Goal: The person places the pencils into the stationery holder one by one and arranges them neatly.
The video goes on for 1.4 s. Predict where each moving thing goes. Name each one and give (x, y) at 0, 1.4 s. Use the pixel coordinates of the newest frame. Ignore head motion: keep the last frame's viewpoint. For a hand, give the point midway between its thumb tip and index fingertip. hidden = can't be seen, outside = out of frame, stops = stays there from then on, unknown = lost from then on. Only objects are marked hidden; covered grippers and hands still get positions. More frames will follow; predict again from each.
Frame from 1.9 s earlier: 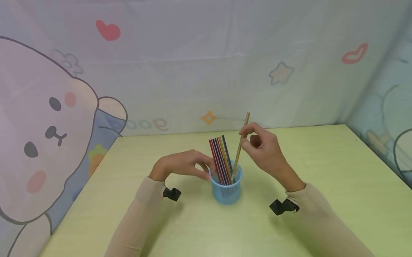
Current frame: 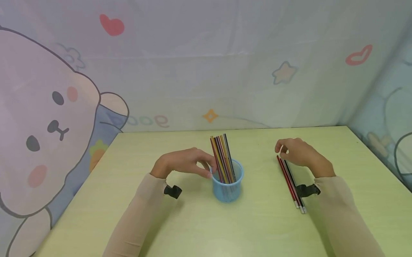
red pencil: (288, 181) (269, 175)
right hand: (272, 152) (255, 156)

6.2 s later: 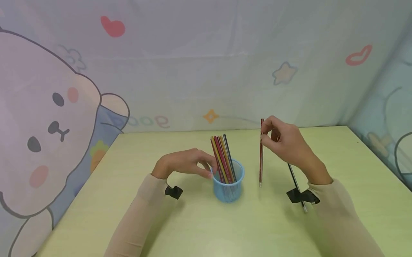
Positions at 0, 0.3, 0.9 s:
red and black striped pencil: (261, 153) (257, 140) (237, 161)
right hand: (260, 135) (263, 127) (234, 144)

